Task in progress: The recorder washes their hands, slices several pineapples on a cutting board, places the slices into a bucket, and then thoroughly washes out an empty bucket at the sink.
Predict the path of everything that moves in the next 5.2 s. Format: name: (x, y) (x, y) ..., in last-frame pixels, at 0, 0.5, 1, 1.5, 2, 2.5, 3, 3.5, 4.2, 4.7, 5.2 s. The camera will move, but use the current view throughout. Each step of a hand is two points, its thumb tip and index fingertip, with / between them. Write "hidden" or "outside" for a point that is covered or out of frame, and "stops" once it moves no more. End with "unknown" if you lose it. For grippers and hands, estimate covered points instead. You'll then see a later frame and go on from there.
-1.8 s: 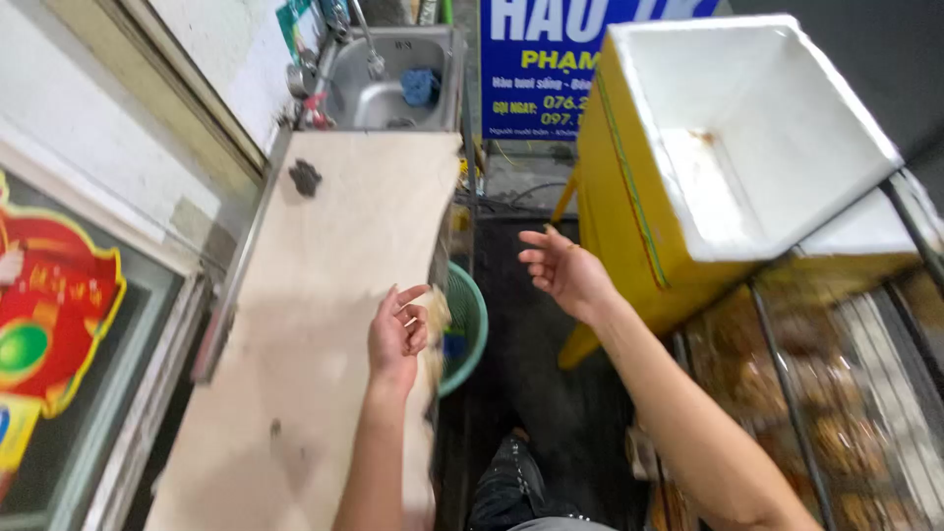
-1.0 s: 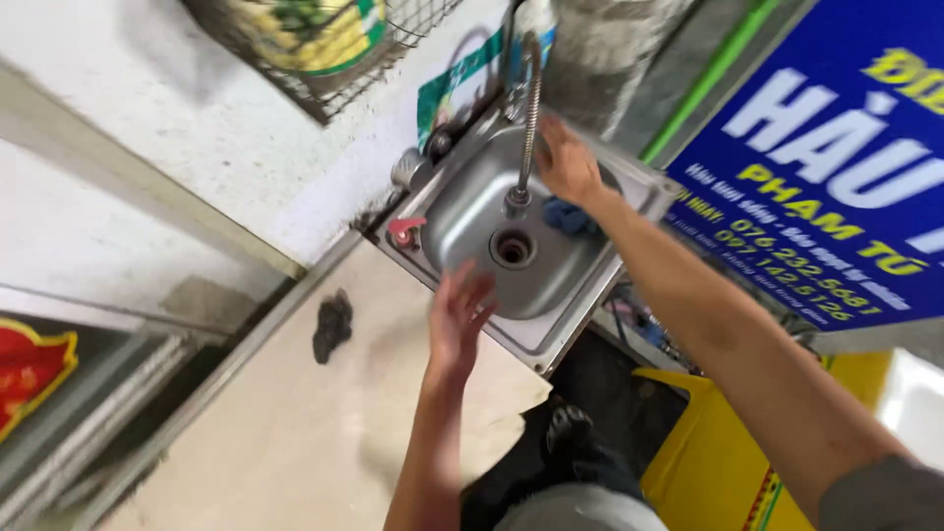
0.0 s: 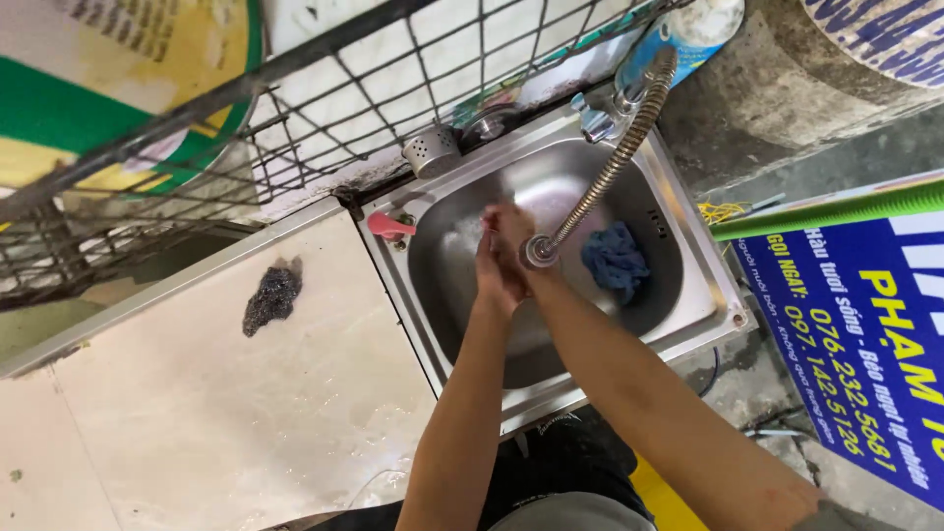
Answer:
chrome faucet handle: (594, 121) (594, 121) (594, 121) (594, 121) (594, 121) (594, 121) (589, 87) hidden hidden hidden hidden
left hand: (482, 229)/(513, 216) (524, 242)/(543, 232) (503, 200)/(521, 205) (515, 215)/(540, 216) (568, 282)/(562, 268) (534, 210)/(547, 211) (526, 248)/(514, 243) (539, 290)/(525, 243) outside outside outside
right hand: (499, 203)/(495, 217) (511, 221)/(513, 204) (514, 228)/(519, 206) (486, 246)/(483, 254) (472, 242)/(466, 245) (531, 244)/(520, 243) (579, 97)/(584, 96) (561, 249)/(557, 240) outside outside outside

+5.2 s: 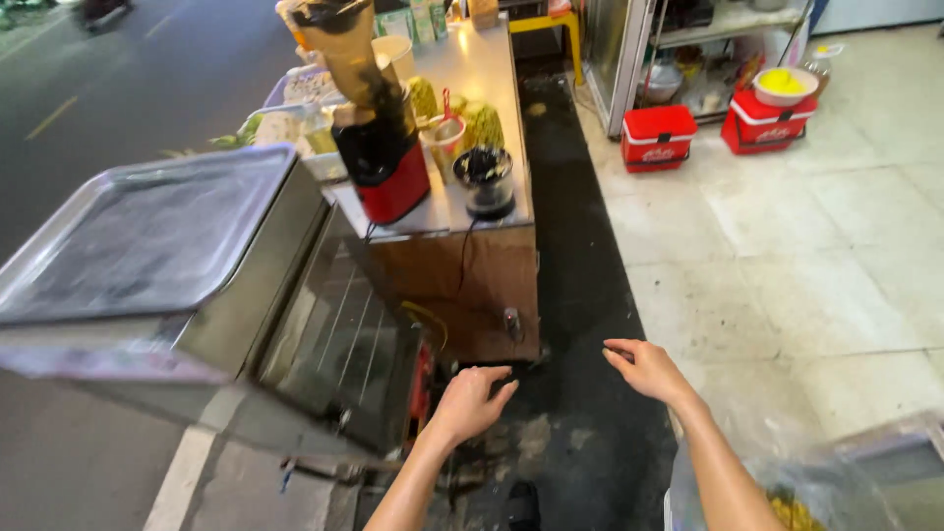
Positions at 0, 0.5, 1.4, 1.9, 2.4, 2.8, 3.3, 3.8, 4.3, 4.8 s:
peeled pineapple: (456, 109) (456, 109) (456, 109) (456, 109) (456, 109) (461, 114) (465, 94) (386, 19) (383, 59) (388, 47)
left hand: (514, 387)/(505, 371) (641, 158)/(639, 143) (566, 56)/(571, 55) (540, 36)/(536, 38) (570, 64)/(556, 77) (591, 79)/(580, 93) (517, 81)/(507, 90) (489, 78)/(481, 90) (481, 66)/(474, 78) (474, 52)/(466, 61)
right hand: (611, 354)/(611, 341) (662, 150)/(652, 144) outside (552, 36)/(547, 39) (510, 64)/(491, 71) (483, 101)/(442, 95) (473, 70)/(449, 79) (398, 8)/outside (393, 35)/(384, 37) (398, 28)/(381, 23)

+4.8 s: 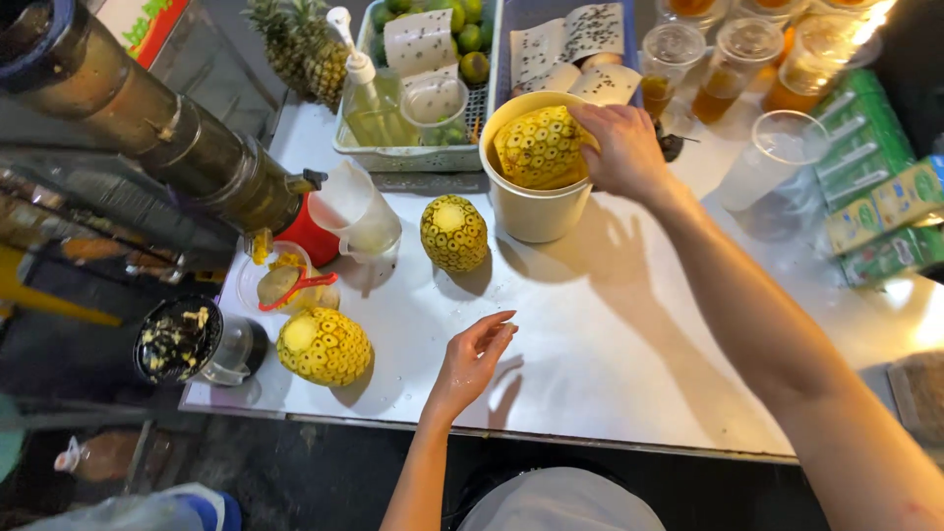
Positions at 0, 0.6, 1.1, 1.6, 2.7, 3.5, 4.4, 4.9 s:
round wooden cutting board: hidden hidden hidden outside outside outside outside (157, 522)
left hand: (508, 332)/(512, 315) (493, 343)/(499, 327) (448, 399)/(443, 363) outside outside outside outside outside
right hand: (584, 153)/(571, 112) (596, 286)/(610, 296) (468, 351)/(467, 346) outside outside outside outside outside/(217, 520)

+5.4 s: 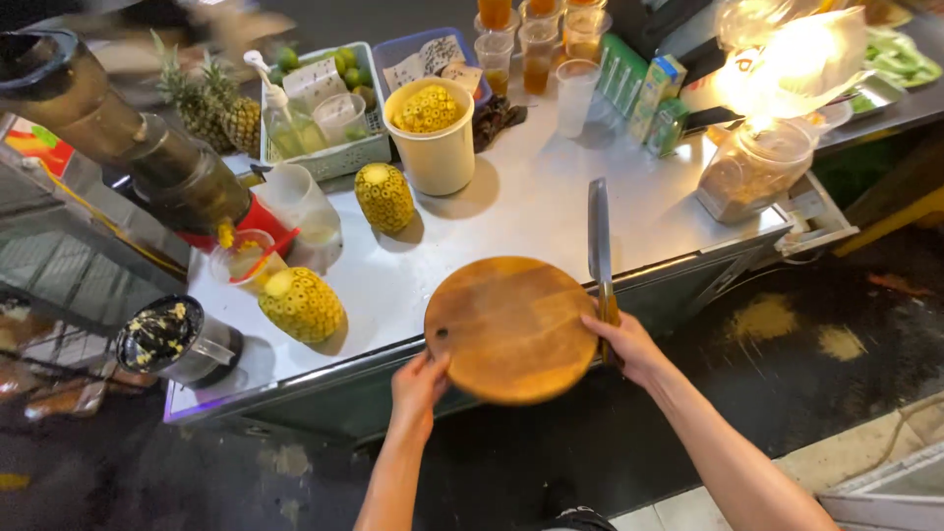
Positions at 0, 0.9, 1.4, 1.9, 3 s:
peeled pineapple: (428, 109) (428, 99) (431, 117) (473, 72) (575, 166)
round wooden cutting board: (512, 329) (510, 265) stops
large knife with wooden handle: (602, 263) (561, 154) (569, 134) (588, 119) (615, 151)
left hand: (444, 357)/(445, 346) (442, 108)/(415, 77) (444, 133)/(420, 86) (494, 56)/(464, 39) (421, 122)/(416, 149)
right hand: (584, 318)/(579, 300) (578, 223)/(585, 213) (579, 217)/(582, 209) (590, 212)/(587, 205) (632, 217)/(647, 202)

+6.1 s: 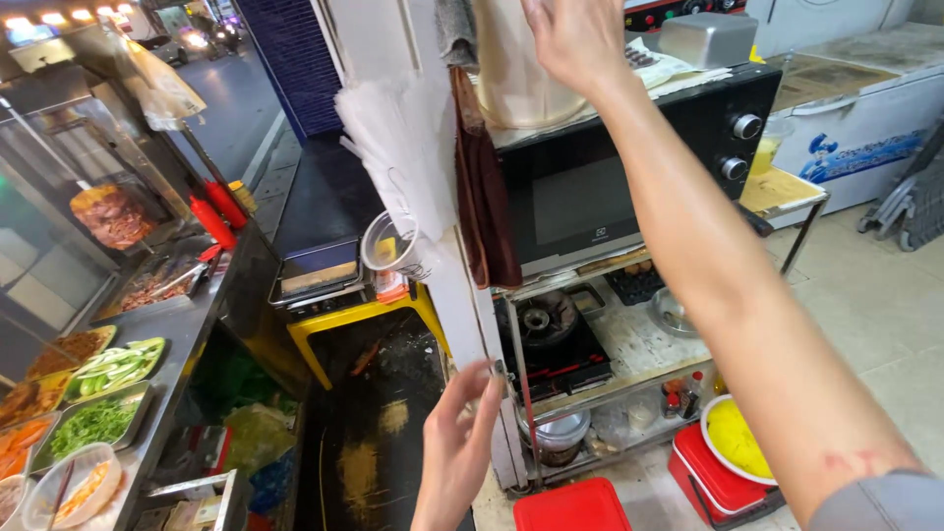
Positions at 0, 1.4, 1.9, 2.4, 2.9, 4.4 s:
left hand: (494, 389)/(490, 365) outside unknown

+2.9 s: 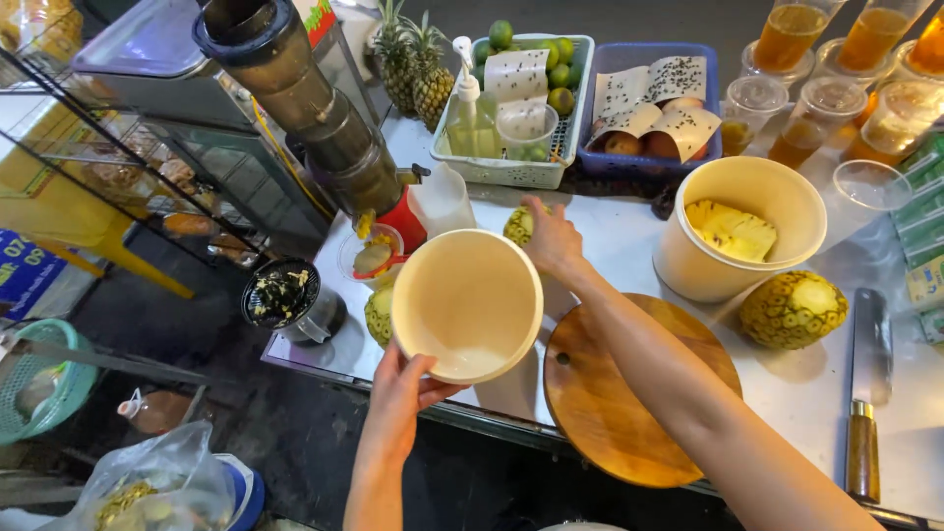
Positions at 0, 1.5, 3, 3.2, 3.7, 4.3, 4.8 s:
peeled pineapple: (528, 229) (601, 262) hidden (646, 338) stops
large knife with wooden handle: (867, 386) (867, 386) (888, 377) (905, 461) (682, 354) (678, 374) (682, 379)
empty cream plastic bucket with red label: (466, 307) (472, 230) stops
left hand: (430, 350)/(425, 320) (563, 228)/(573, 234) unknown
right hand: (507, 256)/(526, 200) (610, 269)/(642, 249) (854, 447)/(876, 429) (870, 484)/(905, 449) (704, 446)/(712, 406) (706, 475)/(713, 434) (719, 483)/(720, 443)

